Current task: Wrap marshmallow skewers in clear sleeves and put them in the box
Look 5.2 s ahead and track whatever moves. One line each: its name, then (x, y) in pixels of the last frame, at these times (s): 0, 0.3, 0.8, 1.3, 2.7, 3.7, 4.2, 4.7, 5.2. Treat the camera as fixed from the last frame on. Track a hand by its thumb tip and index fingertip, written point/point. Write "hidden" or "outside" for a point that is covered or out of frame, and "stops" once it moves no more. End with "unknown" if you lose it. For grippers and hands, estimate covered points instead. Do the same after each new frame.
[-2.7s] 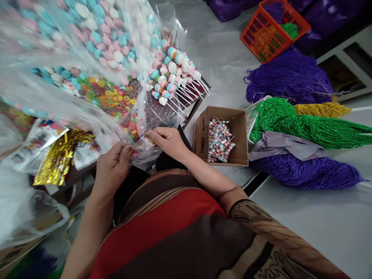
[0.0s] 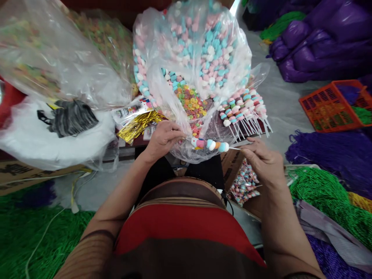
clear printed sleeve: (189, 141) (190, 142) (191, 138) (178, 87) (177, 102) (193, 121) (184, 127) (202, 98) (191, 104)
marshmallow skewer: (212, 145) (209, 146) (204, 144) (195, 121) (186, 119) (195, 127) (186, 131) (203, 106) (193, 108)
left hand: (184, 136)/(186, 137) (186, 137)/(187, 138) (193, 132)/(190, 130) (199, 91)/(201, 72) (204, 106)/(194, 112) (216, 145)/(207, 124) (204, 120)/(196, 121) (206, 128)/(198, 136) (203, 135)/(196, 141)
right hand: (240, 150)/(236, 154) (235, 152)/(232, 156) (226, 152)/(221, 157) (212, 138)/(204, 143) (200, 143)/(193, 149) (205, 146)/(197, 152) (198, 146)/(189, 151) (206, 142)/(198, 144) (204, 140)/(198, 145)

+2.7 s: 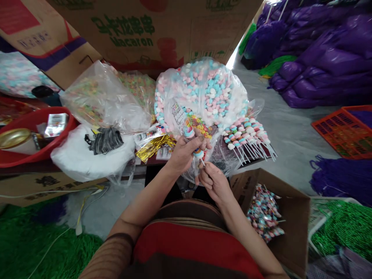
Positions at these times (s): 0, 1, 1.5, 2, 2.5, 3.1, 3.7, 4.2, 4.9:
clear printed sleeve: (187, 130) (199, 144) (192, 149) (206, 127) (198, 131) (197, 133) (198, 155) (193, 155) (143, 135)
marshmallow skewer: (194, 143) (201, 150) (194, 152) (208, 133) (199, 134) (197, 136) (198, 156) (193, 156) (144, 137)
left hand: (206, 135)/(200, 138) (217, 165)/(211, 147) (207, 145)/(201, 145) (210, 150)/(204, 157) (208, 157)/(203, 162) (211, 147)/(211, 153) (200, 170)/(195, 179) (186, 164)/(191, 175) (149, 141)/(151, 149)
right hand: (206, 163)/(200, 168) (210, 166)/(203, 171) (203, 166)/(196, 171) (211, 162)/(204, 164) (209, 160)/(204, 165) (202, 165)/(198, 171) (195, 164)/(188, 150) (188, 161)/(190, 154) (174, 143)/(174, 145)

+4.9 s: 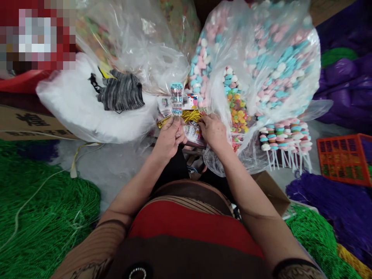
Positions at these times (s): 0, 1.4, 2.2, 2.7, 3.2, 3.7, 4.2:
clear printed sleeve: (177, 101) (210, 115) (221, 119) (226, 116) (226, 139) (223, 133) hidden
marshmallow skewer: (177, 104) (209, 117) (220, 121) (225, 119) (226, 141) (223, 136) hidden
gold twist tie: hidden (204, 129) (212, 135) (218, 134) (231, 147) (223, 153) hidden
clear printed sleeve: (193, 134) hidden hidden hidden hidden hidden (211, 138)
right hand: (200, 121)/(199, 123) (206, 132)/(204, 135) (211, 135)/(208, 141) (218, 136)/(217, 141) (232, 142)/(229, 148) (229, 152)/(226, 153) unknown

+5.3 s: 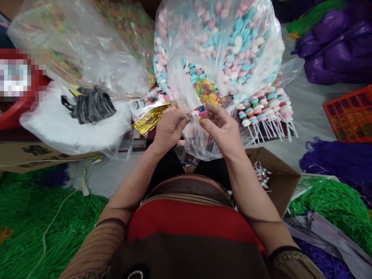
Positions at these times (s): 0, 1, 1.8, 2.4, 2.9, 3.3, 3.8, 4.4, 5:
clear printed sleeve: (193, 115) (206, 132) (201, 128) (196, 121) (191, 123) (191, 129) (193, 132) (201, 128) (200, 132)
marshmallow skewer: hidden hidden hidden (283, 105) (261, 122) (230, 132) (220, 141) (213, 97) (207, 96)
left hand: (189, 120)/(187, 118) (202, 132)/(190, 141) (194, 124)/(188, 135) (186, 120)/(185, 127) (185, 121)/(184, 128) (182, 125)/(182, 135) (188, 129)/(187, 136) (194, 128)/(194, 131) (197, 131)/(195, 134)
right hand: (201, 120)/(202, 112) (214, 127)/(217, 142) (273, 109)/(266, 112) (279, 119)/(273, 123) (271, 136)/(267, 137) (258, 139)/(253, 140) (251, 144)/(248, 147) (233, 123)/(227, 127) (218, 128)/(216, 134)

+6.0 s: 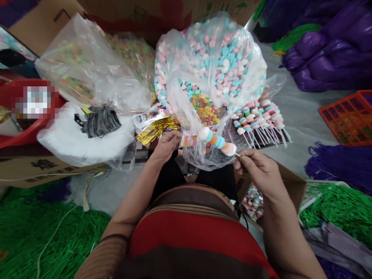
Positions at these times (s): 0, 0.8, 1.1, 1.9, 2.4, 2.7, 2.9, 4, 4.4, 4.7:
clear printed sleeve: (186, 140) (192, 146) (194, 145) (188, 129) (187, 126) (186, 131) (181, 130) (202, 126) (211, 125) (216, 131)
marshmallow skewer: (217, 142) (213, 151) (212, 150) (203, 141) (197, 137) (193, 140) (189, 138) (202, 129) (212, 129) (216, 134)
left hand: (181, 135)/(180, 140) (188, 138)/(186, 143) (192, 140)/(187, 145) (194, 135)/(197, 133) (189, 134)/(194, 126) (204, 126)/(197, 136) (201, 124)/(194, 133) (216, 154)/(215, 157) (226, 158)/(207, 167) (230, 168)/(212, 171)
right hand: (240, 157)/(236, 161) (247, 157)/(243, 157) (243, 155)/(239, 157) (224, 158)/(219, 159) (212, 158)/(207, 156) (205, 156)/(199, 157) (203, 160)/(198, 158) (208, 161)/(205, 170) (219, 166)/(210, 169) (224, 171)/(214, 173)

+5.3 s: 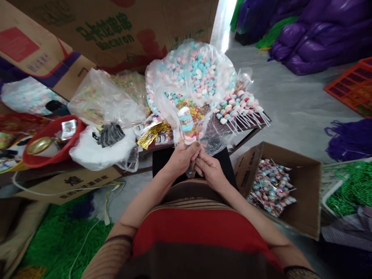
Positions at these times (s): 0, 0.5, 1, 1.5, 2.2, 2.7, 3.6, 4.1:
clear printed sleeve: (187, 126) (213, 147) (191, 134) (138, 124) (134, 128) (142, 124) (156, 122) (170, 124)
marshmallow skewer: (187, 128) (213, 148) (191, 134) (139, 125) (134, 129) (143, 125) (156, 123) (169, 125)
gold twist tie: hidden hidden hidden hidden (172, 127) (171, 125) (160, 134) (166, 137)
left hand: (202, 141)/(207, 140) (210, 165)/(208, 178) (190, 148)/(193, 161) (144, 133)/(149, 140) (139, 132)/(144, 140) (147, 130)/(151, 137) (157, 130)/(158, 139) (169, 136)/(165, 144)
right hand: (196, 158)/(191, 164) (213, 151)/(199, 141) (181, 142)/(182, 136) (161, 131)/(160, 130) (175, 127)/(175, 129) (172, 122)/(175, 123) (160, 138)/(161, 135) (162, 135)/(169, 138)

